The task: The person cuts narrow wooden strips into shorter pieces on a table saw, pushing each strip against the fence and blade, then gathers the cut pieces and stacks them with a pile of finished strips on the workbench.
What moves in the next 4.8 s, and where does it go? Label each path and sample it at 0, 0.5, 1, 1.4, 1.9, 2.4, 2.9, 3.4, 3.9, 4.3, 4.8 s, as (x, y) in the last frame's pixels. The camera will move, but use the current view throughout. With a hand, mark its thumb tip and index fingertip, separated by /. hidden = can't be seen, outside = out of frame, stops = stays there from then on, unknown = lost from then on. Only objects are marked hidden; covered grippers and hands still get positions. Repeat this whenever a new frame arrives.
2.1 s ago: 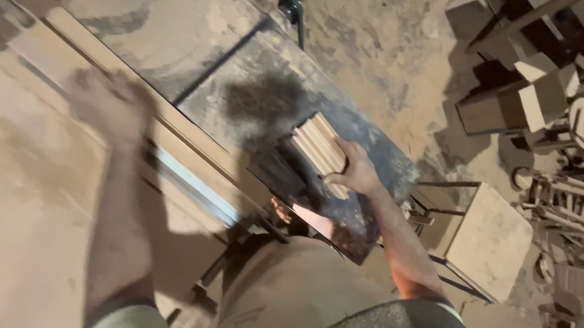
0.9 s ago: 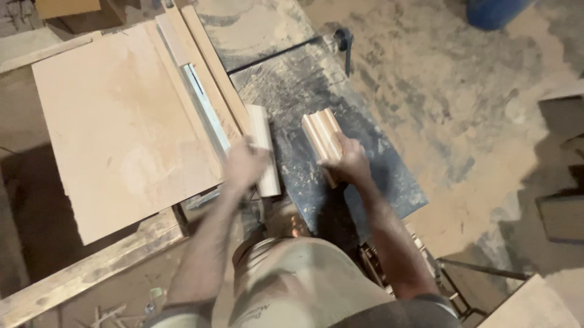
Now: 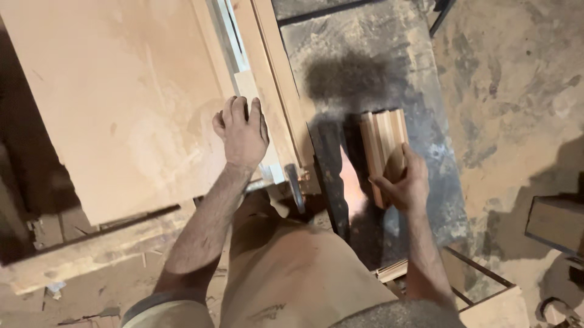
bundle of wooden strips: (385, 153) (384, 158) (380, 147) (378, 133) (376, 127) (381, 143) (384, 148) (377, 135) (374, 137) (374, 137) (379, 154)
pale wooden strip: (254, 117) outside outside outside outside outside hidden hidden hidden hidden hidden
tan wooden strip: hidden hidden hidden (371, 140) (252, 143) (257, 120) outside outside stops
pale wooden strip: hidden hidden hidden hidden hidden hidden hidden hidden (359, 152) (257, 137) (250, 95)
left hand: (260, 120)/(255, 101) (229, 16)/outside (347, 102)/(341, 96) (368, 149)/(353, 146) (242, 112)/(226, 91) (258, 112)/(249, 94) (224, 2)/outside (363, 126)/(340, 137) (349, 118)/(342, 114) (252, 114)/(244, 101) (252, 99)/(244, 79)
right hand: (372, 180)/(406, 144) (370, 191)/(407, 157) (363, 180)/(405, 139) (365, 161)/(399, 125) (365, 150)/(396, 116) (371, 168)/(403, 135) (370, 173)/(407, 144) (364, 160)/(401, 132) (360, 156)/(392, 129) (361, 159)/(390, 130) (365, 179)/(393, 150)

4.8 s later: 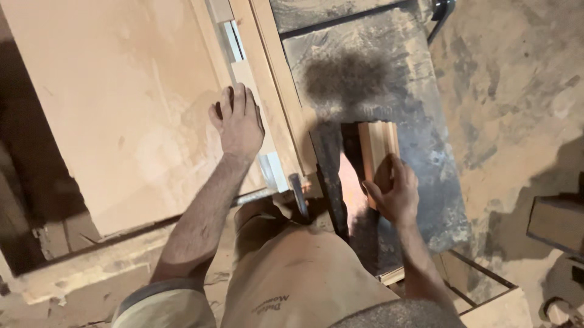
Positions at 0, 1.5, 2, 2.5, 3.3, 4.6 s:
bundle of wooden strips: (380, 159) (371, 136) (373, 138) (378, 154) (373, 152) (397, 152)
pale wooden strip: (253, 107) (220, 9) (220, 9) (220, 9) hidden hidden
tan wooden strip: hidden (299, 131) (258, 127) (253, 118) outside outside
left hand: (254, 108)/(246, 89) (290, 123)/(282, 119) (259, 130)/(255, 120) (256, 120)/(249, 101) outside (263, 131)/(257, 121)
right hand: (366, 185)/(393, 155) (358, 158)/(385, 130) (362, 160)/(387, 131) (368, 178)/(395, 150) (362, 172)/(398, 145) (383, 170)/(411, 148)

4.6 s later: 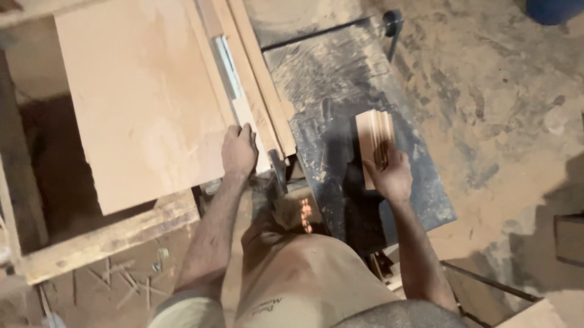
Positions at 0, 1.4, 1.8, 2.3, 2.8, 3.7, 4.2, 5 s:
bundle of wooden strips: (376, 146) (371, 149) (360, 150) (363, 142) (369, 149) (367, 164) (381, 157) (371, 136)
pale wooden strip: (251, 135) (208, 12) (208, 12) (208, 12) (208, 12) (208, 12) hidden hidden
pale wooden strip: hidden hidden (345, 141) (237, 131) (252, 134) (222, 54) outside outside
pale wooden strip: hidden hidden hidden hidden hidden hidden (345, 163) (235, 102)
left hand: (254, 134)/(250, 128) (361, 139)/(345, 139) (351, 145)/(344, 150) (243, 122)/(241, 124) (257, 134)/(248, 119) (231, 62)/(221, 45) (274, 53)/(274, 52) (243, 119)/(233, 103)
right hand: (366, 164)/(389, 142) (359, 168)/(383, 146) (355, 167)/(372, 147) (356, 158)/(371, 140) (362, 169)/(380, 150) (357, 185)/(381, 165) (375, 179)/(401, 161) (366, 154)/(385, 134)

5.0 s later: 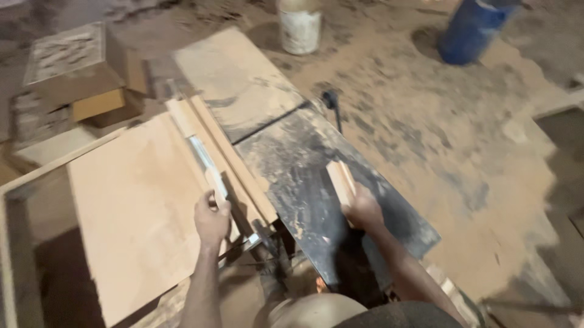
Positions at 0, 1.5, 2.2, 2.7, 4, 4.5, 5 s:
bundle of wooden strips: (343, 187) (348, 202) (316, 204) (322, 201) (336, 228) (308, 192) (326, 207)
pale wooden strip: (217, 190) (183, 126) (183, 120) (183, 120) hidden hidden hidden
pale wooden strip: hidden hidden (304, 203) (238, 234) (210, 165) (187, 127) (187, 127)
left hand: (227, 202)/(217, 192) (209, 129)/(197, 116) (300, 218)/(302, 199) (241, 236)/(225, 224) (208, 160)/(203, 151) (265, 174)/(274, 173) (233, 223)/(230, 211)
right hand: (344, 203)/(354, 182) (345, 219)/(358, 205) (316, 237)/(324, 203) (330, 227)/(329, 199) (348, 251)/(346, 232) (316, 220)/(315, 208) (340, 235)/(339, 216)

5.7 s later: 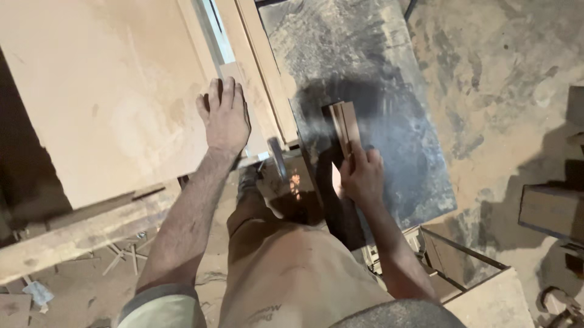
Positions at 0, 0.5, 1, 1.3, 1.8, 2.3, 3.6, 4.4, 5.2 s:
bundle of wooden strips: (347, 137) (344, 141) (336, 124) (324, 126) (349, 142) (355, 158) (334, 130) (357, 144) (360, 157)
tan wooden strip: (245, 109) (207, 17) outside outside hidden hidden hidden hidden hidden
tan wooden strip: hidden hidden hidden (294, 121) (245, 114) (237, 86) outside hidden hidden
pale wooden strip: hidden hidden hidden hidden hidden hidden (266, 114) (244, 111) outside
left hand: (240, 105)/(236, 84) (209, 13)/outside (261, 32)/(272, 22) (297, 125)/(297, 95) (243, 111)/(236, 96) (236, 82)/(228, 67) (258, 115)/(268, 96) (245, 104)/(236, 89) outside
right hand: (348, 161)/(351, 143) (346, 164)/(353, 144) (337, 152)/(340, 131) (329, 158)/(329, 132) (350, 168)/(355, 153) (354, 183)/(364, 170) (329, 169)/(337, 150) (354, 168)/(364, 154) (360, 178)/(369, 167)

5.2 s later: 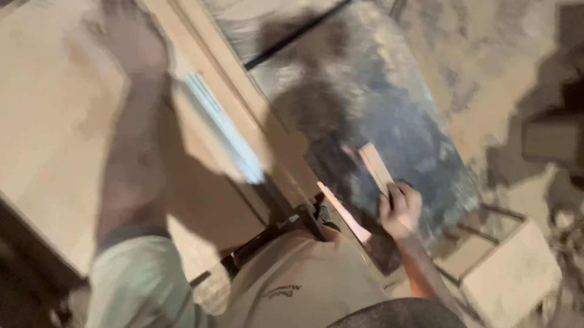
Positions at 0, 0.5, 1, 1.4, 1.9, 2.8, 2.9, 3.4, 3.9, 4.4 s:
bundle of wooden strips: (378, 173) (357, 152) hidden hidden hidden hidden hidden hidden hidden hidden
pale wooden strip: (153, 35) (137, 5) (137, 5) hidden hidden hidden hidden hidden hidden hidden
tan wooden strip: hidden hidden (249, 172) (257, 160) (205, 102) hidden hidden hidden hidden hidden
left hand: (149, 14)/outside (276, 148)/(271, 119) (253, 166)/(228, 146) (256, 155)/(240, 141) (203, 85)/(186, 68) (345, 139)/(354, 119) (380, 193)/(390, 175) (413, 222)/(409, 204) (410, 208)/(399, 194) (404, 209)/(394, 196)
right hand: (382, 194)/(389, 183) (370, 182)/(361, 177) (348, 188)/(353, 175) (353, 191)/(357, 181) (359, 201)/(362, 191) (393, 253)/(399, 252) (395, 250)/(398, 249) (423, 222)/(427, 228) (408, 213)/(416, 220) (414, 214)/(412, 214)

